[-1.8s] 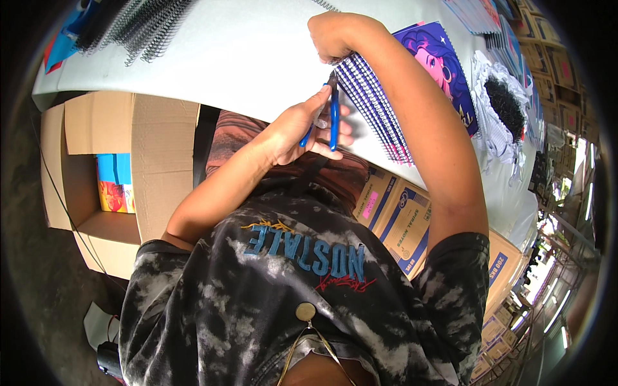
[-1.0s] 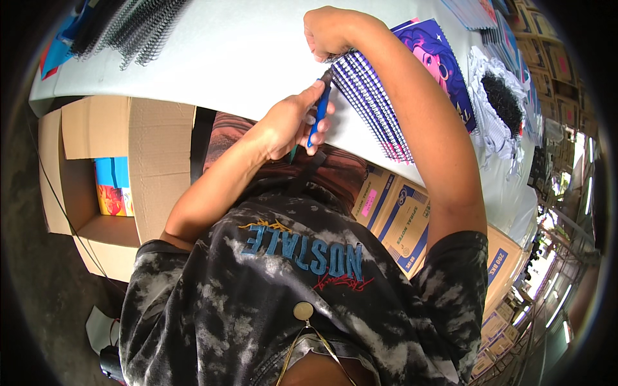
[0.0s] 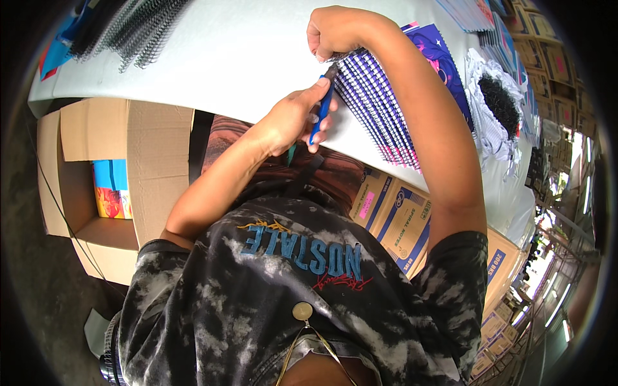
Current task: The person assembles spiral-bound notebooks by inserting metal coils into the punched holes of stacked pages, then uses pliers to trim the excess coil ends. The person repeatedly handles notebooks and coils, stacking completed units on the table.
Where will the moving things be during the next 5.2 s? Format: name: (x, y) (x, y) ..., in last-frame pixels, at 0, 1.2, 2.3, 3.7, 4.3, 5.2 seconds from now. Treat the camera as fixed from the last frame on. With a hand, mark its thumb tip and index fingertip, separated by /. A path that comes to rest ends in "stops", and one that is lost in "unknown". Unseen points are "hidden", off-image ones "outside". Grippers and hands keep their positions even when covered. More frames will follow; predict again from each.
blue-handled cutting pliers: (324, 96) (328, 94) (351, 94) (317, 98) (342, 78) (336, 84)
bunch of black coil offcuts: (334, 56) (323, 49) (328, 40) hidden hidden hidden
left hand: (323, 78)/(337, 112) (324, 77)/(343, 111) (342, 73)/(360, 115) (304, 80)/(338, 109) (354, 86)/(329, 93) (332, 84)/(332, 108)
right hand: (326, 55)/(323, 51) (333, 51)/(326, 44) (326, 36)/(319, 31) (473, 67)/(473, 44) (379, 88)/(380, 50) (376, 93)/(380, 45)

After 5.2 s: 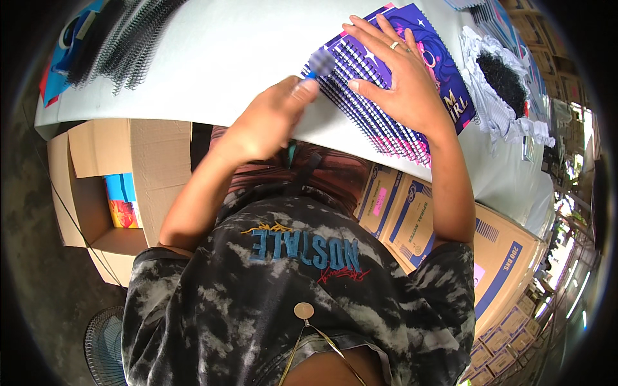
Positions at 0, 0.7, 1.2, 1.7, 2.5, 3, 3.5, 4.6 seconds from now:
blue-handled cutting pliers: (311, 77) (303, 96) (304, 77) (307, 74) (293, 98) (288, 98) (287, 103) (277, 73)
left hand: (304, 78)/(312, 102) (291, 70)/(320, 105) (311, 83)/(299, 93) (306, 79)/(307, 101) (299, 76)/(303, 101) (277, 70)/(317, 102) (286, 74)/(310, 109) (269, 82)/(255, 87)

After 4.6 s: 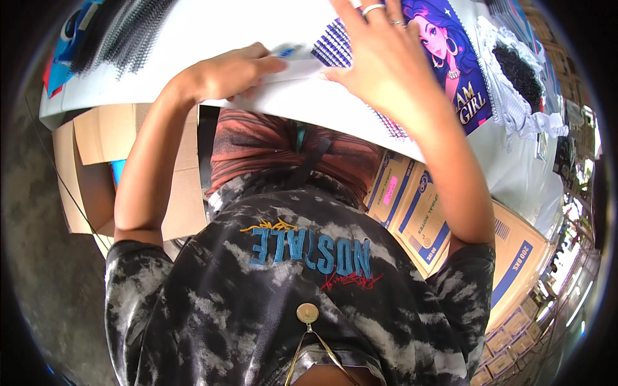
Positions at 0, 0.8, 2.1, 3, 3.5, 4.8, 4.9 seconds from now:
blue-handled cutting pliers: (284, 54) (202, 37) (202, 37) (202, 37) (218, 28) (309, 69) (307, 65)
stack of purple Glam Girl spiral notebooks: (413, 66) (410, 50) (414, 38) (394, 29) (398, 37) stops
left hand: (275, 63)/(262, 69) outside/(399, 6) outside outside/(306, 12) (224, 36)/(222, 37) (297, 48)/(332, 73) (297, 46)/(330, 72)
right hand: (337, 46)/outside (451, 77)/(424, 73) (471, 119)/(478, 88) (435, 97)/(446, 89) outside (302, 26)/(297, 23) (301, 25)/(297, 21)

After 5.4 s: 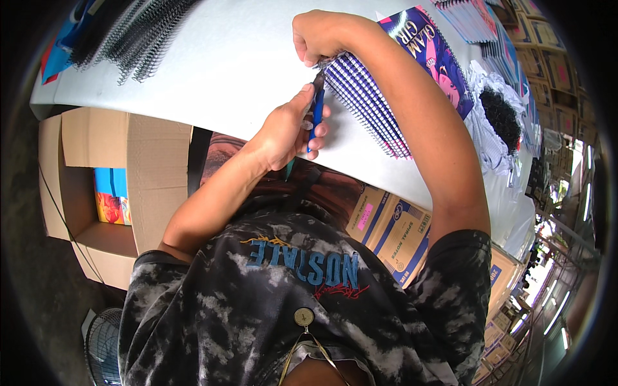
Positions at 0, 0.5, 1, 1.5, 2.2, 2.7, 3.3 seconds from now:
blue-handled cutting pliers: (317, 104) (324, 107) (335, 100) (334, 95) (345, 96) (342, 91) (347, 91)
bunch of black coil offcuts: (322, 63) (332, 55) (337, 53) (333, 51) (332, 44) (331, 43) (330, 34)
left hand: (304, 87)/(336, 116) (316, 84)/(341, 116) (325, 74)/(353, 106) (322, 71)/(347, 105) (332, 66)/(359, 102) (331, 63)/(354, 98) (338, 60)/(363, 96)
right hand: (314, 64)/(309, 57) (318, 59)/(313, 50) (330, 47)/(336, 42) (329, 44)/(332, 40) (326, 38)/(330, 37) (325, 36)/(328, 35) (320, 26)/(322, 30)

